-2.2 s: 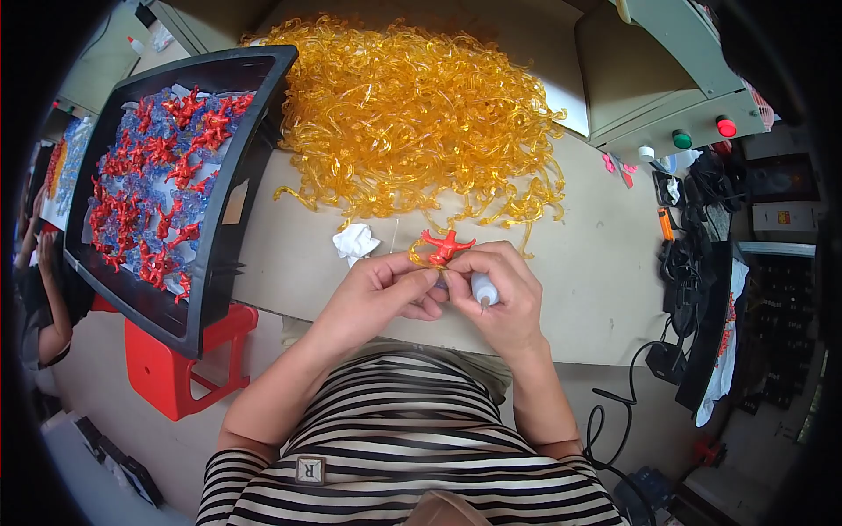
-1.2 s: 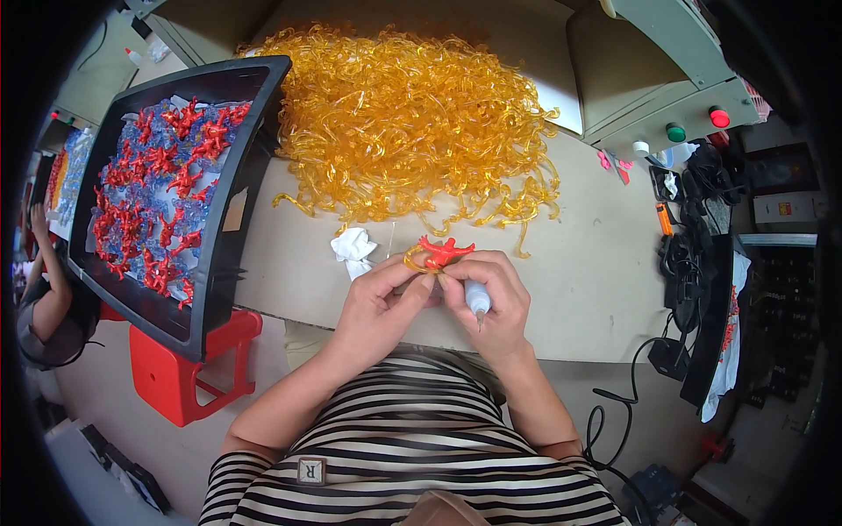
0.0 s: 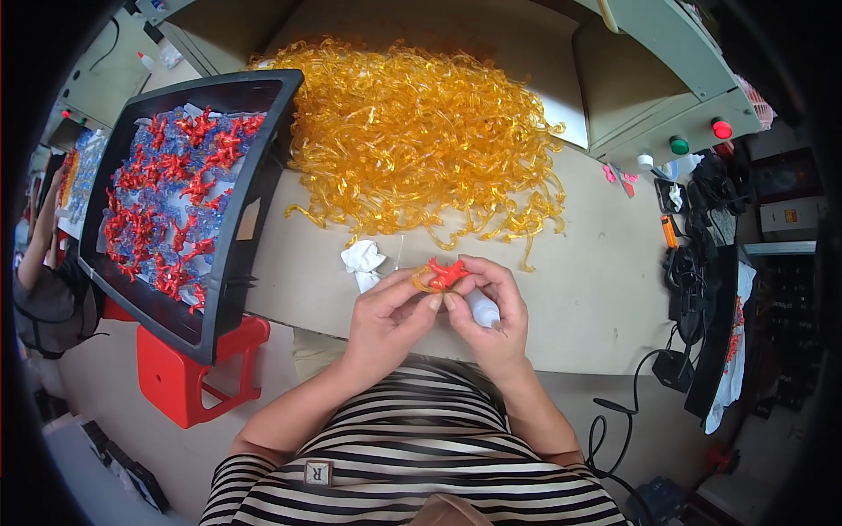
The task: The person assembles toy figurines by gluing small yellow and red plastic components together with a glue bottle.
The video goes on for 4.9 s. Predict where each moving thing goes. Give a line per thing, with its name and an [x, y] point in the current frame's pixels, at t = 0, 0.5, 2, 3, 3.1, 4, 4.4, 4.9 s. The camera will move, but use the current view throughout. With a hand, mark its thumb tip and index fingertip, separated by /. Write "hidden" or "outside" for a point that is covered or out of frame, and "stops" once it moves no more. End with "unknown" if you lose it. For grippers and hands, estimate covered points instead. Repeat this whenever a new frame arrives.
small white glue bottle with needle tip: [484, 310] [510, 309] [504, 324] [509, 345] [508, 351] [517, 318] [548, 325] [522, 333]
red figurine on a blue base: [446, 276] [474, 280] [451, 298] [448, 316] [448, 315] [421, 293] [415, 286] [418, 286]
curved translucent yellow plastic piece: [424, 281] [458, 284] [436, 297] [453, 323] [456, 320] [445, 295] [442, 288] [445, 287]
left hand: [434, 305]/[441, 278] [458, 307]/[464, 281] [430, 317]/[442, 301] [442, 321]/[443, 318] [445, 323]/[451, 310] [426, 300]/[426, 277] stops
right hand: [447, 302]/[463, 265] [479, 299]/[495, 265] [466, 317]/[476, 284] [472, 333]/[482, 322] [475, 332]/[485, 324] [488, 327]/[502, 300] [548, 347]/[548, 309] [493, 355]/[529, 317]

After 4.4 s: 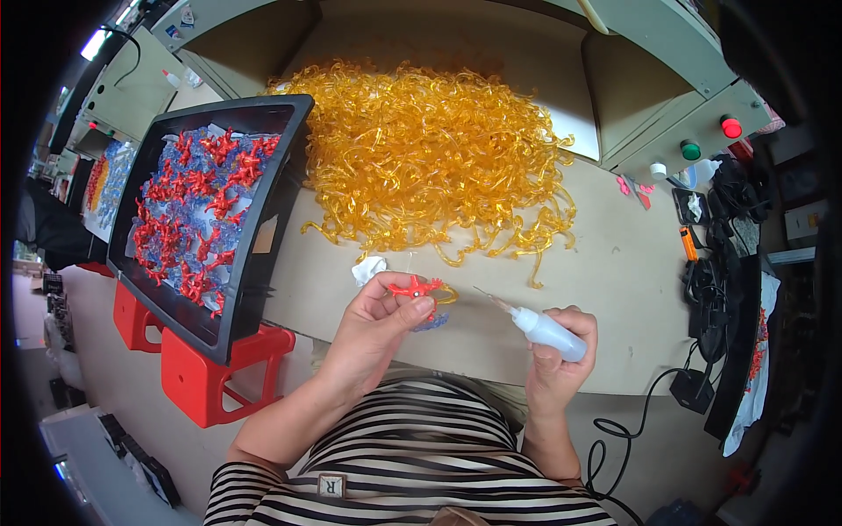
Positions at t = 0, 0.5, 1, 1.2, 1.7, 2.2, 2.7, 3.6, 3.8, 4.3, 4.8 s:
small white glue bottle with needle tip: [550, 334] [521, 342] [515, 342] [514, 342] [508, 342] [532, 342] [504, 348] [512, 337] [513, 329] stops
red figurine on a blue base: [418, 293] [422, 294] [423, 296] [422, 296] [423, 297] [430, 306] [437, 311] [437, 317] [438, 321] stops
curved translucent yellow plastic piece: [445, 296] [449, 296] [450, 297] [449, 297] [450, 300] [457, 309] [463, 317] [460, 320] [460, 326] stops
left hand: [425, 303]/[421, 285] [431, 305]/[425, 286] [433, 306]/[424, 287] [431, 307]/[425, 289] [432, 309]/[426, 290] [436, 318]/[435, 302] [446, 322]/[442, 305] [445, 330]/[441, 309] [444, 334]/[441, 316] stops
right hand: [546, 356]/[553, 318] [490, 363]/[530, 326] [478, 358]/[525, 324] [476, 359]/[523, 325] [470, 357]/[518, 325] [490, 331]/[508, 314] [475, 323]/[487, 315] [473, 326]/[477, 310] [473, 334]/[466, 322] [471, 333]/[466, 324] [472, 332]/[473, 326]

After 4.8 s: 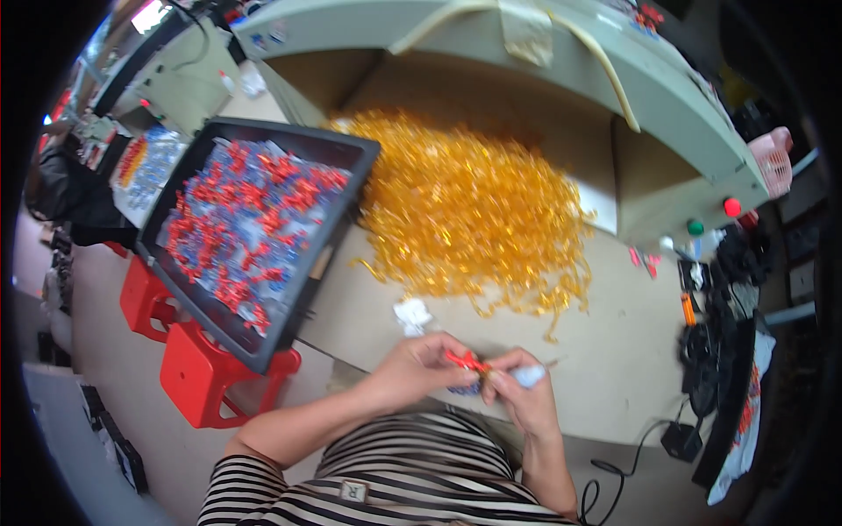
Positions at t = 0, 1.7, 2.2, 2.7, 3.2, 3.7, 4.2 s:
small white glue bottle with needle tip: [529, 376] [529, 372] [530, 371] [530, 375] [527, 373] [530, 377] [627, 410]
red figurine on a blue base: [466, 366] [470, 361] [469, 360] [469, 364] [465, 361] [468, 364] [640, 341]
left hand: [469, 375]/[469, 362] [473, 373]/[477, 361] [475, 371]/[478, 358] [476, 375]/[477, 363] [469, 374]/[470, 359] [472, 379]/[473, 364] [635, 356]/[640, 340]
right hand: [492, 376]/[493, 371] [497, 371]/[497, 367] [497, 370]/[497, 366] [497, 373]/[497, 370] [492, 372]/[491, 366] [493, 376]/[492, 369] [640, 401]/[630, 383]

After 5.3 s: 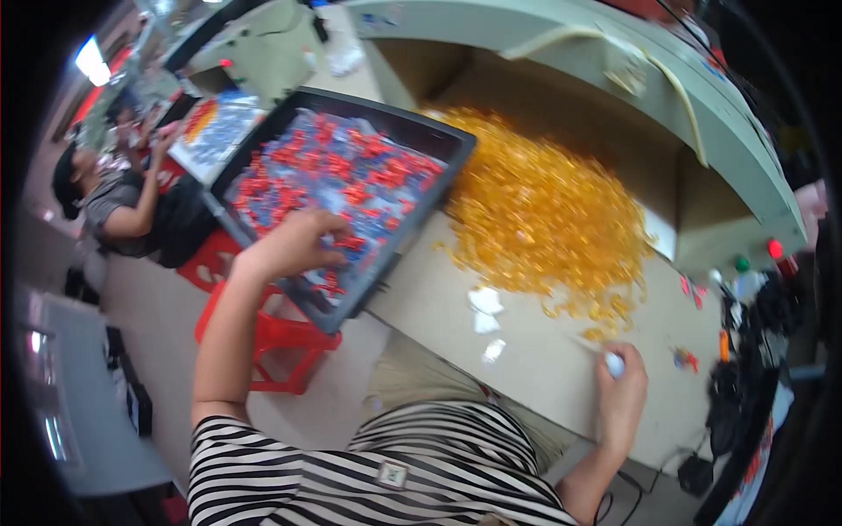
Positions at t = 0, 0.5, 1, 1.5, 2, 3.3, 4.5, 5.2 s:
small white glue bottle with needle tip: [614, 364] [616, 371] [615, 373] [620, 370] [601, 384] [600, 394] [588, 389] [599, 388]
red figurine on a blue base: [342, 241] [293, 232] [495, 325] [510, 339] [537, 349] [538, 337] [556, 344] [564, 342]
curved translucent yellow plastic piece: hidden [593, 357] [595, 351] [600, 363] [578, 344] [563, 355] [545, 356] [552, 355]
left hand: [343, 253]/[348, 236] [283, 222]/[304, 216] [486, 301]/[508, 322] [529, 357]/[535, 354] [560, 370]/[556, 367] [535, 347]/[549, 333] [543, 354]/[555, 350] [553, 351]/[562, 351]
right hand: [606, 362]/[614, 356] [609, 363]/[614, 354] [600, 367]/[614, 360] [608, 364]/[622, 352] [575, 370]/[576, 363] [573, 375]/[578, 364] [563, 374]/[570, 363] [571, 370]/[579, 360]

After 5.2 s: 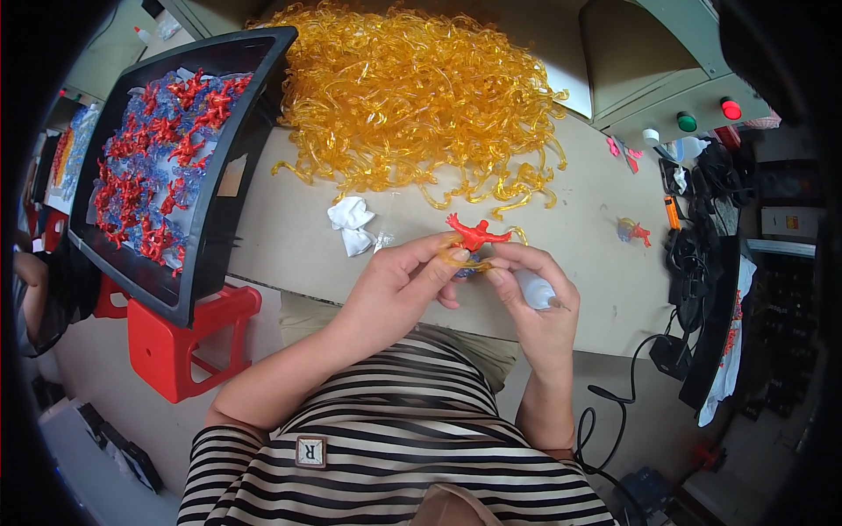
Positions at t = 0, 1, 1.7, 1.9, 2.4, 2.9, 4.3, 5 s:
curved translucent yellow plastic piece: [460, 262] [476, 268] [477, 255] [473, 255] [476, 259] [469, 260] [459, 257] [464, 245]
left hand: [459, 258]/[474, 251] [461, 251]/[467, 235] [468, 260]/[479, 248] [467, 257]/[479, 246] [472, 262]/[485, 251] [469, 257]/[481, 240] [461, 257]/[478, 243] [470, 254]/[487, 248]

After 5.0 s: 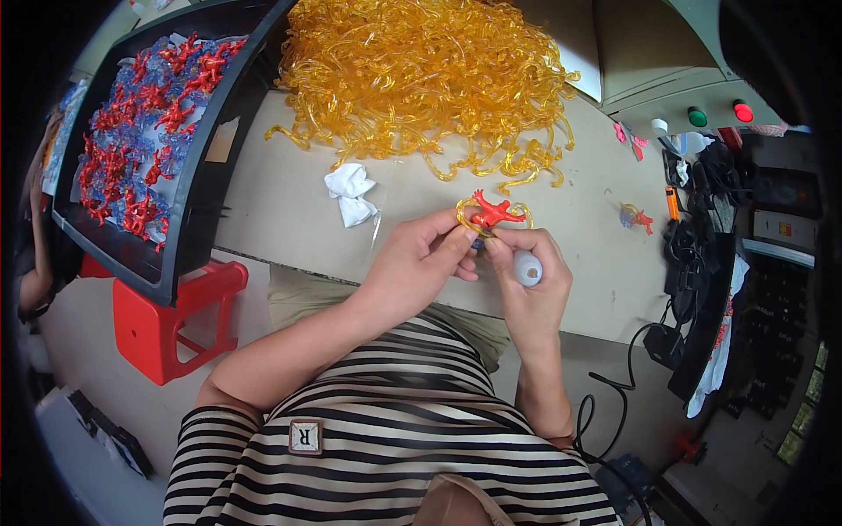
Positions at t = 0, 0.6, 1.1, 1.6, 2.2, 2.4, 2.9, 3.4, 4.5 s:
small white glue bottle with needle tip: [526, 267] [538, 249] [541, 254] [536, 266] [515, 274] [504, 271] [510, 269] [524, 261] [520, 275]
red figurine on a blue base: [491, 216] [486, 213] [479, 210] [484, 217] [484, 225] [478, 227] [476, 227] [476, 212] [468, 240]
curved translucent yellow plastic piece: [467, 221] [464, 220] [463, 217] [460, 219] [462, 241] [461, 244] [460, 241] [468, 226] [466, 249]
left hand: [474, 230]/[490, 224] [468, 226]/[477, 239] [455, 218]/[467, 239] [460, 223]/[470, 243] [470, 244]/[483, 234] [469, 247]/[480, 230] [467, 243]/[476, 226] [463, 232]/[480, 241] [454, 256]/[469, 241]
right hand: [492, 246]/[502, 241] [501, 246]/[496, 231] [502, 249]/[498, 228] [495, 260]/[496, 239] [504, 261]/[509, 241] [502, 259]/[508, 239] [493, 247]/[501, 235] [483, 258]/[488, 229] [483, 278]/[483, 254]

